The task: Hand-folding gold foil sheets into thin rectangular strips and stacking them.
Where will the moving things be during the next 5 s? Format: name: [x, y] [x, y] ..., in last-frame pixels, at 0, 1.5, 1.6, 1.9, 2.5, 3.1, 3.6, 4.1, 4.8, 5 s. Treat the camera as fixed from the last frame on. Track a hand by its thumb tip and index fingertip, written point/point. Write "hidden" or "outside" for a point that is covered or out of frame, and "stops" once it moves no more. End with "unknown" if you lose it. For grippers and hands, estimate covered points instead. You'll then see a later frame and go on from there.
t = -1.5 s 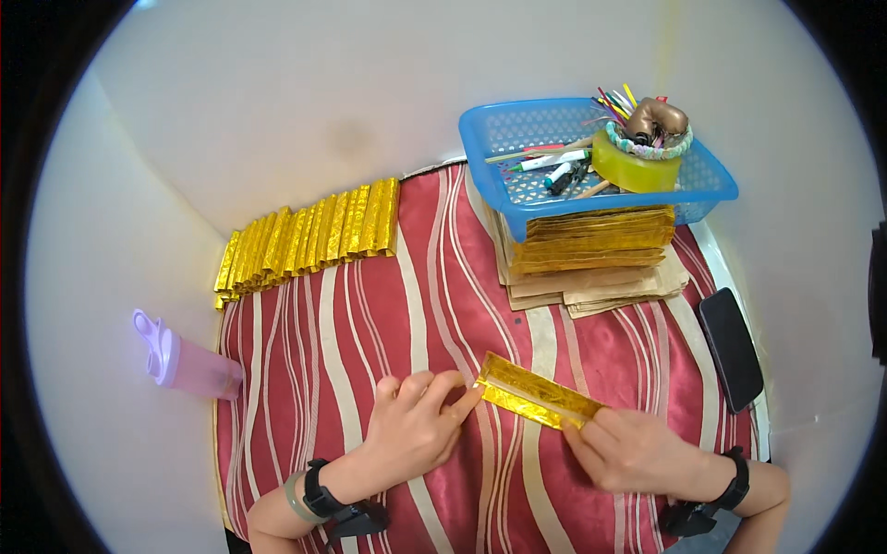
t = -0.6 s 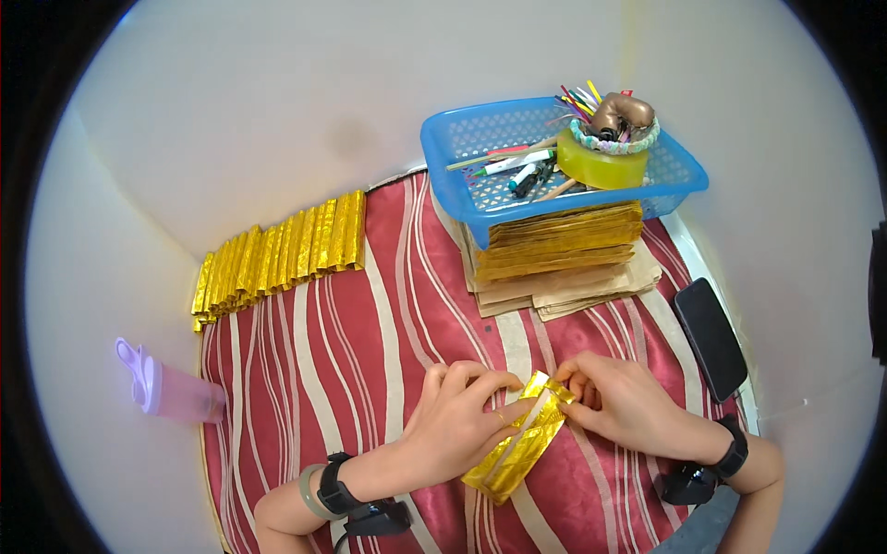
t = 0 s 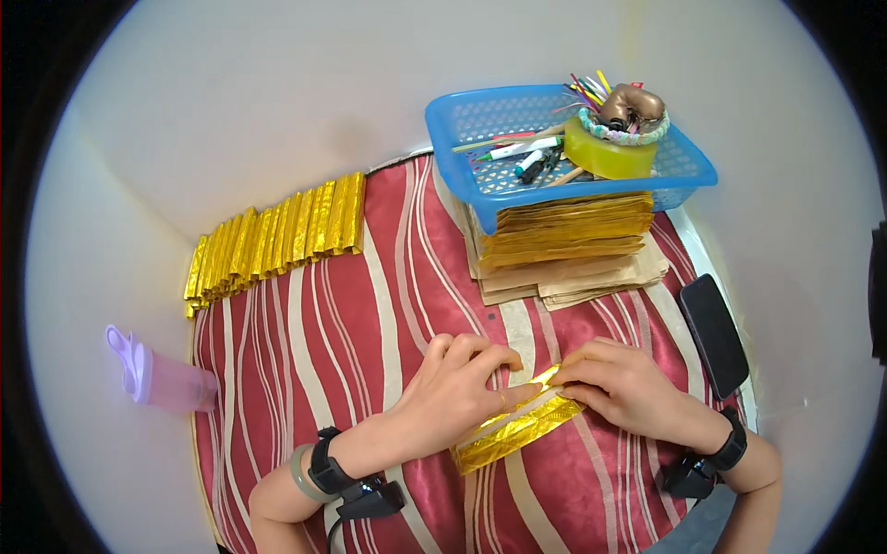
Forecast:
gold foil sheet: [518, 422] [514, 404] [514, 401] [514, 403] [521, 396] [511, 402] [511, 402] [505, 396] [514, 397] [520, 400]
left hand: [506, 401]/[534, 395] [469, 453]/[464, 442] [467, 444]/[467, 432] [464, 435]/[463, 421] [471, 442]/[502, 414] [451, 454]/[456, 433] [466, 448]/[469, 440] [465, 412]/[459, 405] [460, 429]/[462, 420] [475, 441]/[480, 436]
right hand: [566, 396]/[559, 381] [583, 402]/[586, 391] [577, 397]/[584, 386] [572, 389]/[581, 378] [574, 384]/[578, 360] [555, 452]/[530, 385] [566, 412]/[536, 385] [559, 377]/[560, 364] [572, 390]/[566, 376] [570, 400]/[553, 389]

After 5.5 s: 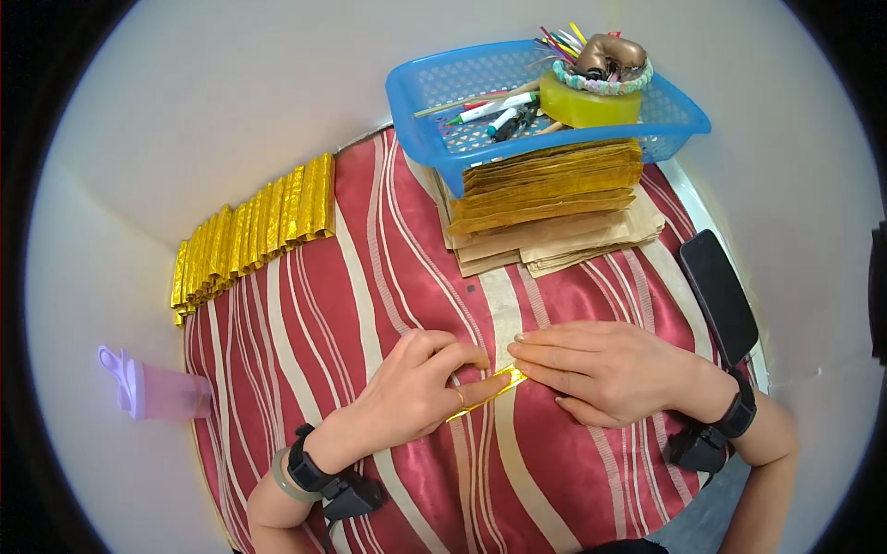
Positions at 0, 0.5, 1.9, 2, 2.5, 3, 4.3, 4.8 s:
gold foil sheet: [504, 382] [508, 372] [503, 375] [507, 375] [509, 371] [513, 364] [502, 446] [509, 460]
left hand: [474, 397]/[502, 379] [462, 405]/[503, 388] [432, 424]/[447, 411] [446, 417]/[453, 404] [445, 384]/[444, 378] [458, 396]/[465, 375] [468, 421]/[476, 412] [483, 432]/[496, 424]
right hand: [556, 406]/[526, 365] [558, 424]/[524, 361] [563, 401]/[554, 346] [559, 396]/[553, 353] [562, 386]/[546, 368] [567, 386]/[553, 373] [530, 417]/[498, 379] [523, 434]/[511, 405]

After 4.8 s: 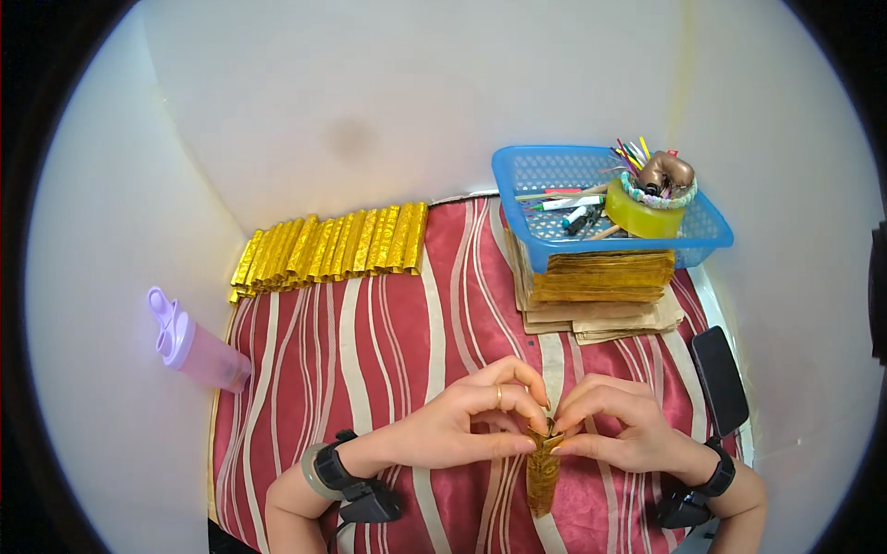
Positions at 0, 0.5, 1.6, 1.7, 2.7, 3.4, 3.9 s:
gold foil sheet: [542, 471] [533, 481] [485, 493] [486, 479] [523, 450] [512, 499] [507, 504]
left hand: [527, 446]/[538, 440] [528, 459]/[534, 450] [540, 451]/[539, 436] [540, 447]/[543, 431] [491, 405]/[493, 396] [530, 443]/[544, 438] [534, 451]/[545, 444]
right hand: [555, 453]/[553, 427] [563, 445]/[565, 430] [554, 455]/[551, 443] [554, 454]/[552, 442] [617, 362]/[609, 345] [552, 457]/[553, 446] [556, 463]/[558, 454]

